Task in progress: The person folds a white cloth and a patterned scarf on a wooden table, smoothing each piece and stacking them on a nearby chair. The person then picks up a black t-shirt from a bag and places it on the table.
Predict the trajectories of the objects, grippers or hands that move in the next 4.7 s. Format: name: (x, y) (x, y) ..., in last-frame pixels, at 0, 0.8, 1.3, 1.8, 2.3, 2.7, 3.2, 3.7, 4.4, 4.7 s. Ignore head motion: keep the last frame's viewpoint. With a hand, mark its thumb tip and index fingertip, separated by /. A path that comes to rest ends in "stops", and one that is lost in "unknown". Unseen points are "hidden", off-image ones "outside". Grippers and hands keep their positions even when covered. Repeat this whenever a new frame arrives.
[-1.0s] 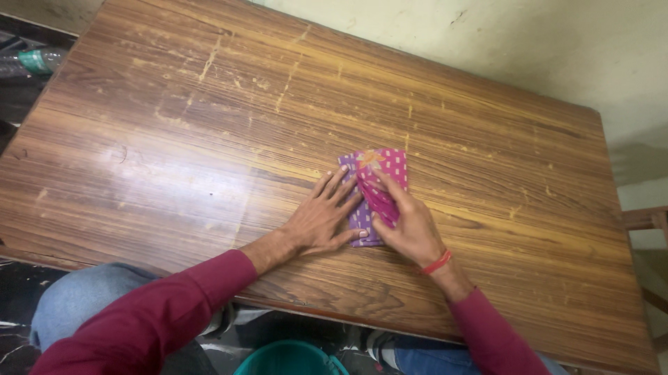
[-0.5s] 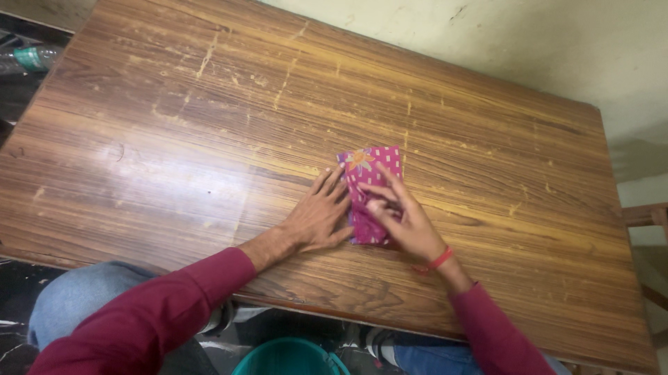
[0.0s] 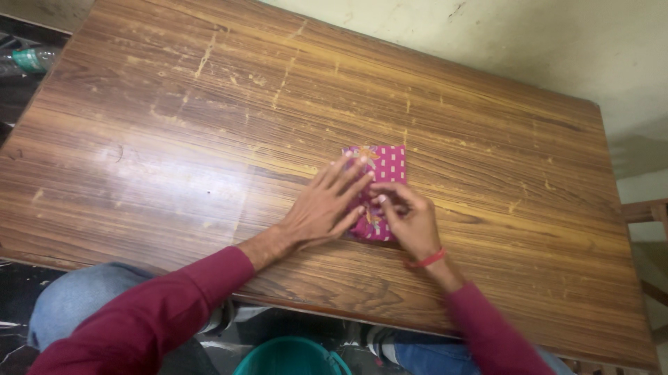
pink and purple patterned scarf: (376, 192) (374, 195) (384, 197) (397, 181) (398, 184) (394, 184) (382, 207) (396, 208) (663, 298) outside
left hand: (358, 207)/(362, 170) (355, 220)/(358, 180) (351, 213)/(359, 189) (346, 192)/(349, 160) (362, 221)/(365, 181) (361, 221)/(363, 182) (359, 219)/(359, 180) (364, 231)/(360, 183) (374, 234)/(376, 200) (377, 231)/(377, 197)
right hand: (383, 199)/(376, 185) (384, 192)/(398, 161) (403, 189)/(408, 178) (373, 212)/(381, 188) (367, 207)/(392, 170) (402, 182)/(427, 152) (393, 206)/(415, 198) (411, 210)/(407, 198) outside outside

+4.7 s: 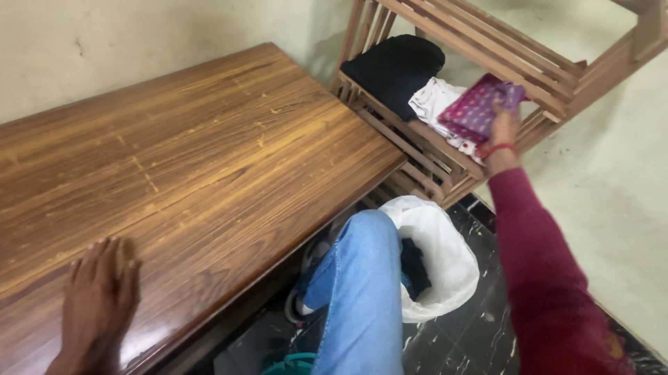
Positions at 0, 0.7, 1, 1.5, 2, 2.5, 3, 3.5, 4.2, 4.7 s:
pink and purple patterned scarf: (480, 109) (492, 121) (487, 128) (504, 132) (498, 133) (498, 133) (498, 133) (498, 133) hidden hidden
black printed t-shirt: (413, 268) (413, 268) (413, 268) (413, 268) (413, 268) (416, 258) (429, 234) (265, 135) (190, 205) (110, 208)
left hand: (133, 261)/(116, 238) (142, 261)/(127, 245) (144, 263)/(127, 244) (145, 261)/(127, 242) (146, 261)/(129, 246) (146, 258)/(129, 242) (137, 260)/(122, 240) (113, 281)/(99, 262) (90, 278)/(80, 265) (94, 270)/(64, 250)
right hand: (491, 104)/(499, 94) (510, 108)/(521, 103) (519, 98)/(533, 85) (464, 126)/(487, 107) (403, 252)/(405, 244) (401, 259)/(415, 251) (459, 227)/(450, 230) (312, 150)/(309, 133) (184, 212)/(189, 187) (129, 197)/(117, 183)

